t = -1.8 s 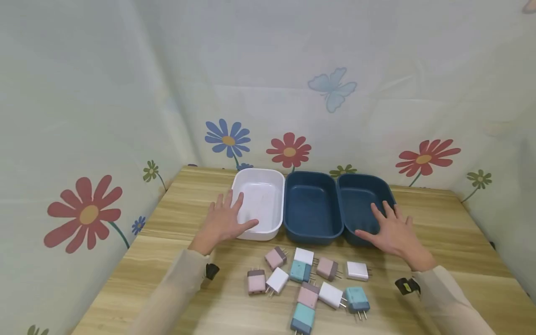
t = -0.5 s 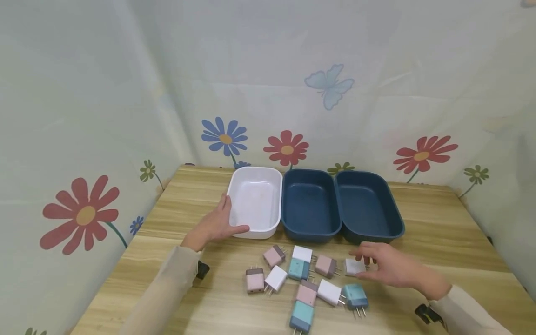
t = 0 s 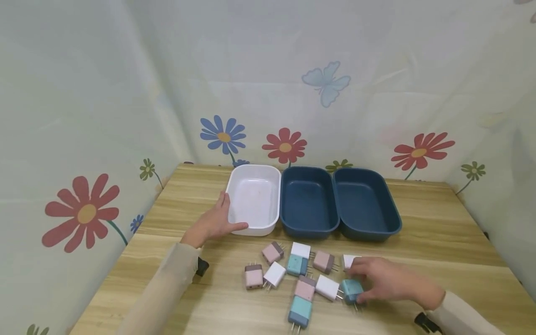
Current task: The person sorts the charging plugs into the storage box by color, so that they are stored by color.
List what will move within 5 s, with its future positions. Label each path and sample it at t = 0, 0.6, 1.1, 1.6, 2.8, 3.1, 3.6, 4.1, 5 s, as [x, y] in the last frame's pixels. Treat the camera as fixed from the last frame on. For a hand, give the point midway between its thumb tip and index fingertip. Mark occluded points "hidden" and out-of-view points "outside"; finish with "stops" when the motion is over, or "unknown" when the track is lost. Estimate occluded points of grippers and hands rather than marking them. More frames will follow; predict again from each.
teal charging plug: [352, 290] [352, 290] [342, 268] [319, 239] [273, 202] [273, 199] [271, 194] [251, 203] [251, 203]
right hand: [342, 284] [341, 286] [333, 267] [310, 238] [268, 200] [267, 197] [266, 191] [265, 188] [289, 212]

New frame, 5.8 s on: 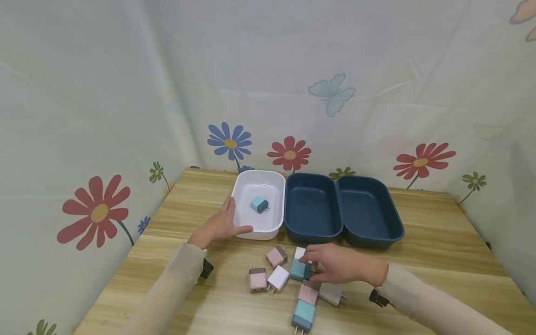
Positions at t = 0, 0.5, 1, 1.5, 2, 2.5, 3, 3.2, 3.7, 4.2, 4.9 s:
teal charging plug: [303, 315] [303, 315] [304, 316] [303, 316] [302, 315] [296, 292] [294, 244] [290, 231] [283, 209] [279, 200] [278, 195]
right hand: [299, 270] [299, 295] [296, 306] [297, 306] [295, 308] [291, 287] [289, 242] [285, 230] [278, 209] [274, 200] [274, 194]

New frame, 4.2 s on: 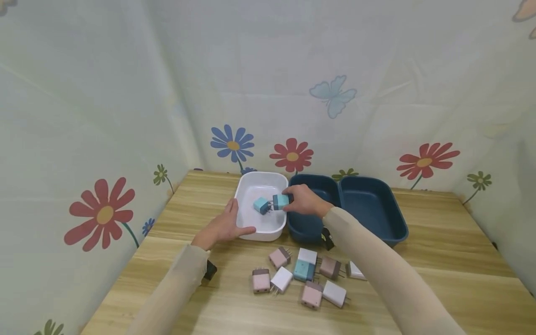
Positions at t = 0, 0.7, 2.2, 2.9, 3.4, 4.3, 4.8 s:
teal charging plug: [281, 201] [281, 196] [277, 190] stops
right hand: [276, 201] [276, 196] [304, 239] [301, 266] [299, 269] stops

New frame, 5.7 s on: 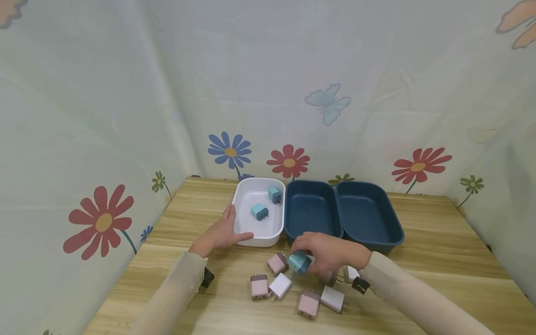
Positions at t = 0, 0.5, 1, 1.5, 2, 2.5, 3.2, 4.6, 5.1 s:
teal charging plug: [300, 262] [297, 252] [295, 246] [293, 243] [286, 237] [279, 225] [273, 218] [270, 226] [270, 226]
right hand: [291, 261] [290, 252] [288, 246] [286, 242] [278, 236] [272, 225] [265, 217] [291, 213] [305, 215]

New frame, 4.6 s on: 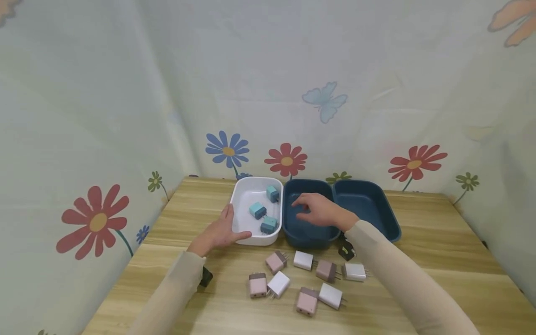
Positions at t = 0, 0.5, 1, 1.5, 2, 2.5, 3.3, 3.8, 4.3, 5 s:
pink charging plug: [258, 285] [258, 285] [258, 285] [258, 285] [258, 285] [256, 285] [259, 285] [265, 276] [270, 266] [285, 239]
left hand: [236, 217] [237, 216] [238, 216] [252, 225] [265, 271] [258, 285] [253, 284] [261, 276] [267, 267] [281, 239]
right hand: [288, 211] [302, 212] [313, 215] [323, 217] stops

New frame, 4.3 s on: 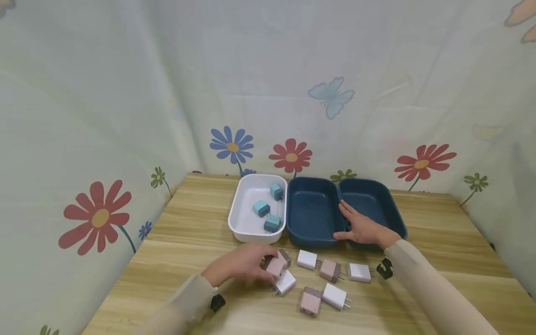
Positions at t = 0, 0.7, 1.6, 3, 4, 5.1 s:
pink charging plug: [276, 266] [291, 238] [301, 217] [307, 206] stops
left hand: [272, 267] [286, 238] [297, 217] [287, 220] [277, 254] [276, 257]

